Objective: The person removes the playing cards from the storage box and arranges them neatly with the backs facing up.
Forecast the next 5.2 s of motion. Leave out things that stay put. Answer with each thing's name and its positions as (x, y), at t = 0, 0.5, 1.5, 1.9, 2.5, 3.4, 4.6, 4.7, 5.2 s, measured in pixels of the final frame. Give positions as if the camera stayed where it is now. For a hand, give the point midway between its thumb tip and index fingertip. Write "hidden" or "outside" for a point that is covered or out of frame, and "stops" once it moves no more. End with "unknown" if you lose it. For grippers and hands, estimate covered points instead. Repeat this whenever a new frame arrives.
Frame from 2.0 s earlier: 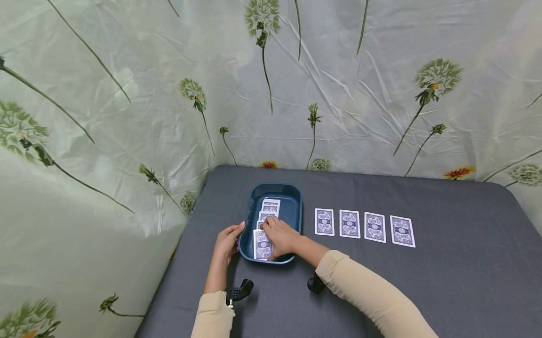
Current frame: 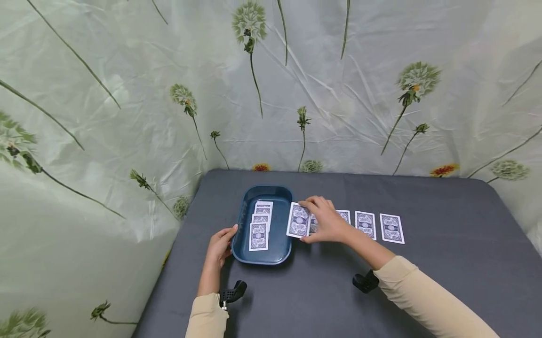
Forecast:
blue-backed playing card: (299, 221) (377, 213) (419, 230) stops
right hand: (298, 222) (377, 216) (420, 233) (410, 225) (333, 209) (255, 235) (256, 242) stops

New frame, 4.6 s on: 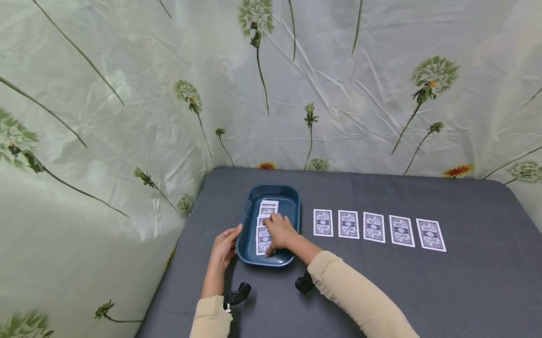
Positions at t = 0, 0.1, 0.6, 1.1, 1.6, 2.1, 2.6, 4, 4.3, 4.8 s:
blue-backed playing card: (264, 239) (265, 239) (262, 241) (270, 220) (318, 221) (369, 221) (385, 220) (467, 233) (466, 239) (466, 240)
right hand: (261, 242) (262, 243) (259, 241) (266, 221) (314, 222) (364, 222) (383, 222) (463, 236) (463, 243) unknown

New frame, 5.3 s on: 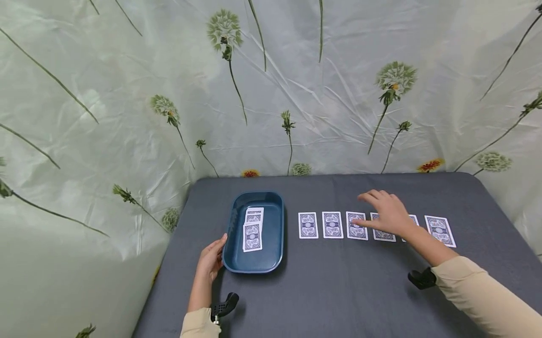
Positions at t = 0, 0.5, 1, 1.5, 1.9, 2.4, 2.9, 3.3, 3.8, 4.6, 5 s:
blue-backed playing card: (252, 237) (252, 237) (252, 237) (251, 237) (253, 236) (253, 237) (253, 236) (250, 235) (260, 222) (299, 233) (305, 256)
right hand: (356, 212) (278, 222) (250, 238) (245, 238) (247, 239) (248, 238) (247, 238) (243, 235) (253, 223) (292, 234) (298, 257)

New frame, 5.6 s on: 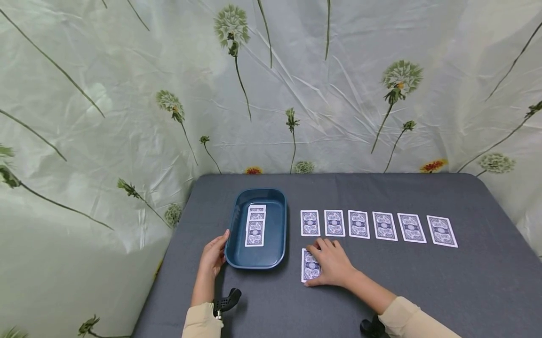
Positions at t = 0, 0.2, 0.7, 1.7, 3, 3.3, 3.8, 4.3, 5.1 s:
blue-backed playing card: (255, 233) (255, 233) (255, 233) (252, 234) (250, 241) (248, 249) (246, 250) (255, 230) (313, 223)
right hand: (304, 268) (303, 267) (286, 237) (246, 239) (249, 240) (246, 250) (243, 252) (252, 232) (310, 225)

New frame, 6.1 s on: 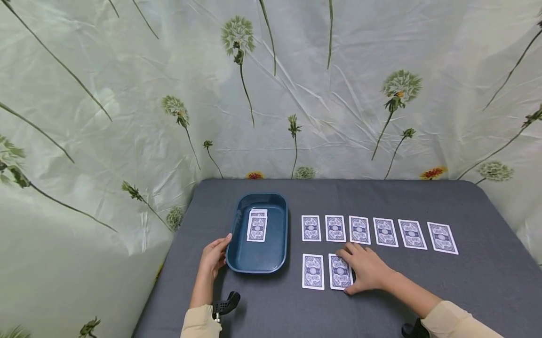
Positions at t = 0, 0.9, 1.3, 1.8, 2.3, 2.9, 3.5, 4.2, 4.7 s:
blue-backed playing card: (257, 229) (257, 229) (257, 229) (257, 229) (257, 229) (253, 229) (251, 235) (259, 230) (301, 223)
right hand: (338, 274) (328, 255) (296, 235) (257, 236) (250, 234) (254, 233) (254, 238) (260, 230) (302, 224)

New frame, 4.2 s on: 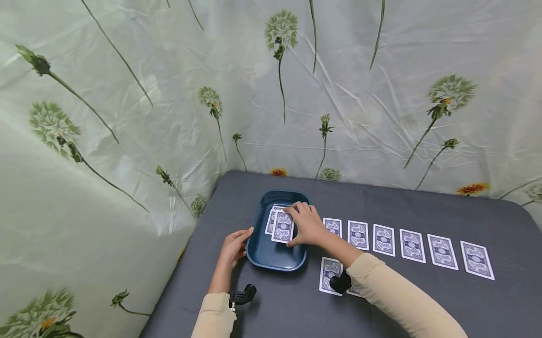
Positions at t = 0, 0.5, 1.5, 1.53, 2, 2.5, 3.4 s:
blue-backed playing card: (283, 227) (328, 225) (404, 274) (403, 276) (397, 283) (396, 284) hidden
right hand: (283, 228) (328, 226) (404, 277) (403, 279) (396, 287) (382, 260) (277, 218)

